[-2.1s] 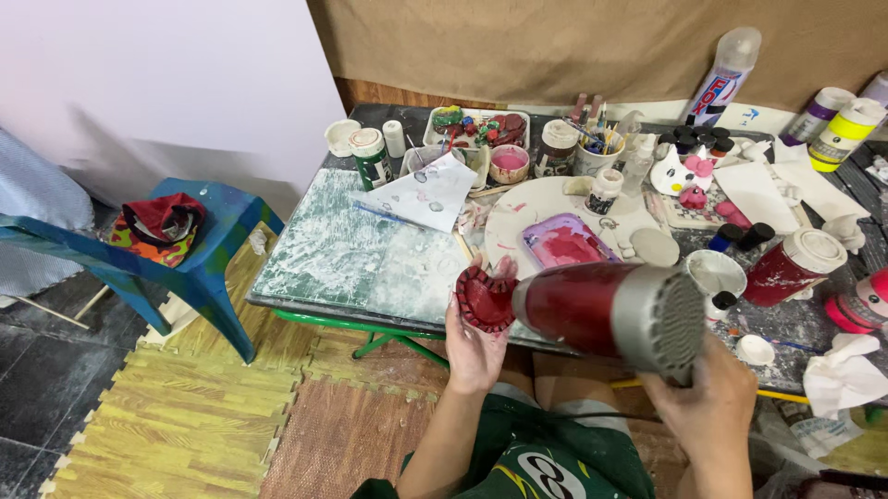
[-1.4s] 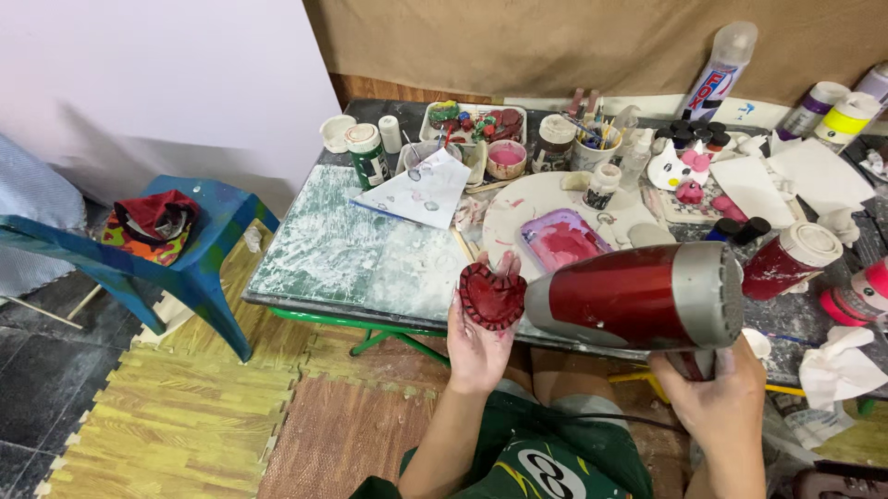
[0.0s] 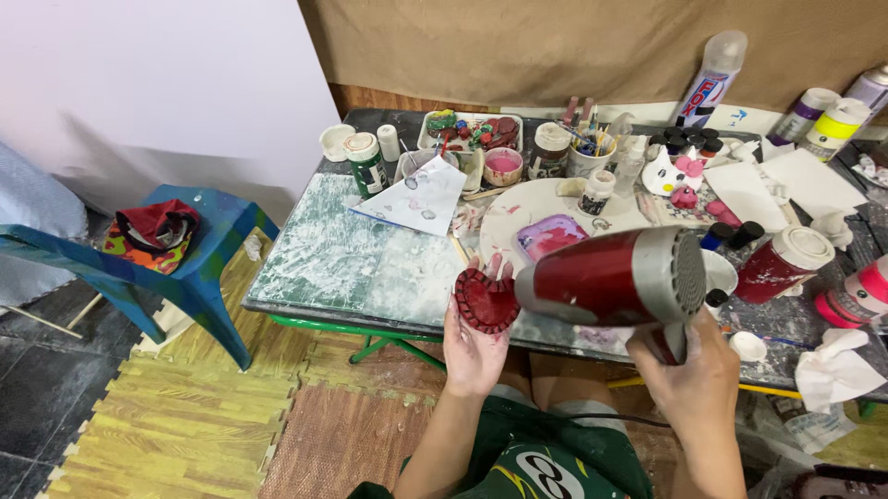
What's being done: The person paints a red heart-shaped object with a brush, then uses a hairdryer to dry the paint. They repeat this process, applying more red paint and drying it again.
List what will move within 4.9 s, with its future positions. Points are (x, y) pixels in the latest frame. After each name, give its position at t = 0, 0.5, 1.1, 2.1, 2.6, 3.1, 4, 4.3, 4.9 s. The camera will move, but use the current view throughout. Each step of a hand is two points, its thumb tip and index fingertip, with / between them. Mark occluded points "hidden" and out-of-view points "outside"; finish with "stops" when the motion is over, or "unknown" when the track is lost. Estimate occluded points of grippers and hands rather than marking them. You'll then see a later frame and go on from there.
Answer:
red heart-shaped object: (486, 299) (491, 305) (465, 288) (460, 273) (466, 284) (465, 286) (486, 283) (491, 287) (513, 296)
red and silver hair dryer: (608, 280) (573, 261) (633, 248) (661, 253) (603, 249) (630, 258) (648, 254) (592, 271) (618, 257)
left hand: (452, 294)/(475, 257) (468, 296)/(487, 263) (429, 289)/(454, 262) (430, 281)/(441, 245) (428, 286)/(450, 245) (422, 286)/(443, 246) (449, 286)/(468, 249) (472, 290)/(488, 254) (491, 288)/(511, 262)
right hand: (636, 336)/(670, 305) (605, 317)/(641, 286) (626, 314)/(666, 272) (636, 329)/(675, 277) (604, 315)/(644, 288) (624, 314)/(669, 280) (637, 311)/(677, 289) (627, 323)/(667, 296) (647, 318)/(689, 279)

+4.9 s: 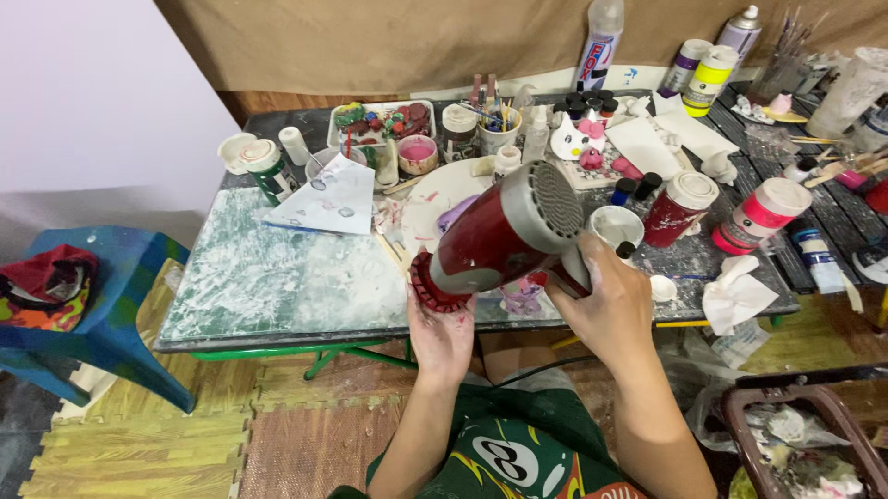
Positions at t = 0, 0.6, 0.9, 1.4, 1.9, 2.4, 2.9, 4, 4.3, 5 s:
red heart-shaped object: (433, 286) (431, 288) (426, 288) (412, 283) (331, 287) (245, 309) (412, 238) (499, 229) (525, 248) (535, 280)
red and silver hair dryer: (502, 233) (501, 240) (502, 255) (532, 223) (428, 195) (319, 249) stops
left hand: (410, 282)/(425, 253) (408, 286)/(422, 257) (404, 290)/(425, 255) (380, 287)/(394, 254) (300, 300)/(307, 264) (207, 330)/(208, 291) (381, 242)/(397, 211) (505, 232)/(478, 195) (545, 270)/(489, 206) (533, 328)/(500, 251)
right hand: (551, 282)/(576, 239) (544, 284)/(573, 245) (557, 294)/(576, 257) (559, 283)/(593, 225) (440, 272)/(448, 253) (333, 275)/(346, 265) (466, 274)/(473, 235) (511, 276)/(547, 202) (524, 288)/(557, 215) (545, 323)/(547, 245)

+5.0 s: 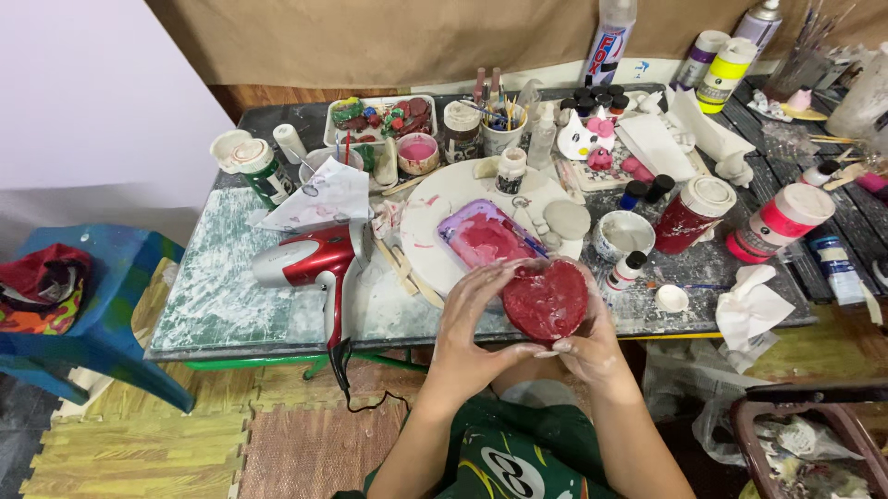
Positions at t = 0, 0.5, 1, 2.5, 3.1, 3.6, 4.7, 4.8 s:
red heart-shaped object: (544, 299) (544, 315) (469, 290) stops
blue-handled paintbrush: (533, 244) (533, 244) (533, 244) (563, 363) (566, 331) (565, 330) (567, 357) (563, 349)
left hand: (541, 351)/(508, 269) (532, 359)/(512, 291) (470, 328)/(431, 287) (478, 327)/(415, 289) (473, 328)/(415, 289) (474, 330)/(430, 281) (471, 327)/(407, 289) (471, 325)/(403, 291)
right hand: (554, 346)/(557, 259) (614, 299)/(554, 265) (614, 280)/(619, 254) (585, 371)/(570, 362) (597, 332)/(582, 329) (598, 333)/(587, 331) (599, 366)/(587, 360) (592, 342)/(575, 345)

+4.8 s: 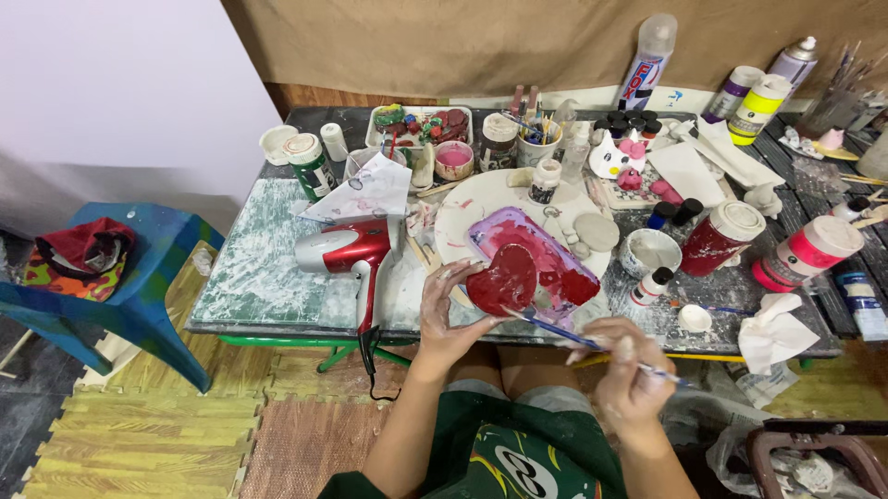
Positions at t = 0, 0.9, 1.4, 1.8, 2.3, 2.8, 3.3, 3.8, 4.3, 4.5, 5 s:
blue-handled paintbrush: (594, 345) (583, 350) (593, 354) (613, 340) (618, 341) (616, 321) (600, 350) (609, 351) (609, 339) (605, 317) (611, 312)
left hand: (502, 318)/(445, 277) (499, 323)/(446, 274) (500, 322)/(452, 273) (500, 326)/(464, 283) (497, 322)/(466, 287) (498, 330)/(466, 290) (495, 323)/(469, 288) (499, 324)/(473, 286) (500, 323)/(472, 284) (500, 323)/(466, 278) (501, 322)/(463, 278)
right hand: (624, 339)/(606, 342) (601, 360)/(601, 356) (614, 364)/(608, 357) (640, 341)/(628, 342) (644, 356)/(630, 344) (661, 330)/(645, 334) (626, 361)/(608, 357) (639, 359)/(619, 353) (637, 350)/(628, 353) (647, 319)/(634, 324) (644, 307)/(627, 312)

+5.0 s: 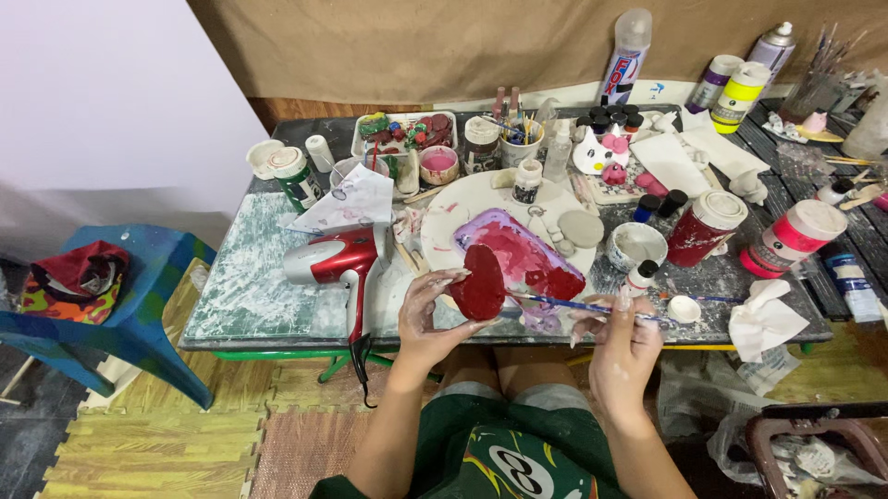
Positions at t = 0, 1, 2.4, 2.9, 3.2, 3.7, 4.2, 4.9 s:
blue-handled paintbrush: (594, 308) (593, 347) (609, 342) (596, 355) (646, 326) (613, 319) (593, 320) (599, 334)
left hand: (486, 324)/(443, 282) (483, 321)/(436, 280) (482, 321)/(428, 259) (481, 322)/(421, 255) (468, 308)/(417, 251) (475, 302)/(433, 244) (469, 303)/(440, 246) (476, 304)/(434, 241)
right hand: (625, 301)/(609, 307) (634, 349)/(625, 359) (651, 355)/(641, 347) (633, 363)/(627, 376) (675, 329)/(658, 321) (629, 317)/(622, 310) (638, 323)/(623, 324) (635, 338)/(628, 338)

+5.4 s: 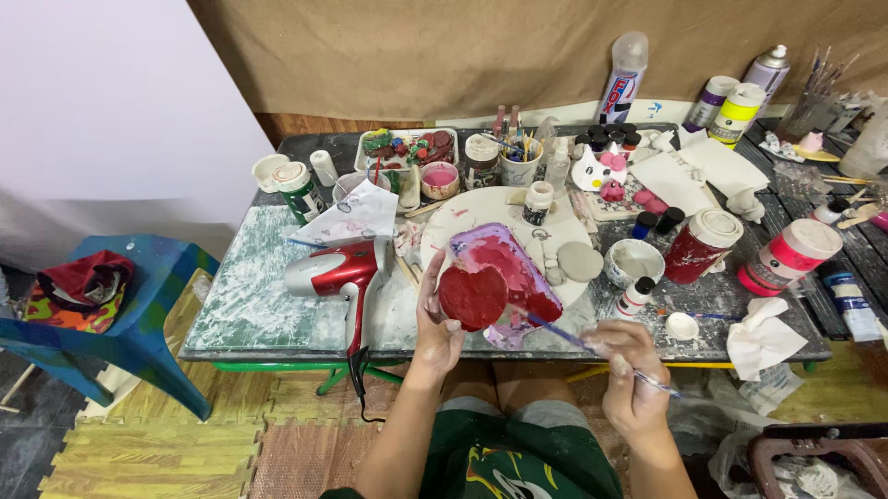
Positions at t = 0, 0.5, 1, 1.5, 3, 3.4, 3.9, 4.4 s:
red heart-shaped object: (472, 297) (477, 300) (467, 305) (466, 306) (503, 280) (493, 289) stops
blue-handled paintbrush: (591, 349) (595, 326) (591, 326) (593, 334) (596, 313) (660, 361) (634, 381) (632, 397)
left hand: (468, 325)/(443, 252) (478, 336)/(451, 257) (459, 336)/(440, 254) (440, 332)/(448, 248) (477, 313)/(536, 306) (487, 319)/(506, 296) (476, 315)/(493, 295) (478, 321)/(493, 285)
right hand: (615, 358)/(600, 356) (626, 330)/(614, 331) (622, 334)/(607, 332) (650, 340)/(633, 345) (617, 314)/(598, 311) (715, 367)/(687, 374) (667, 384)/(652, 382) (657, 419)/(635, 397)

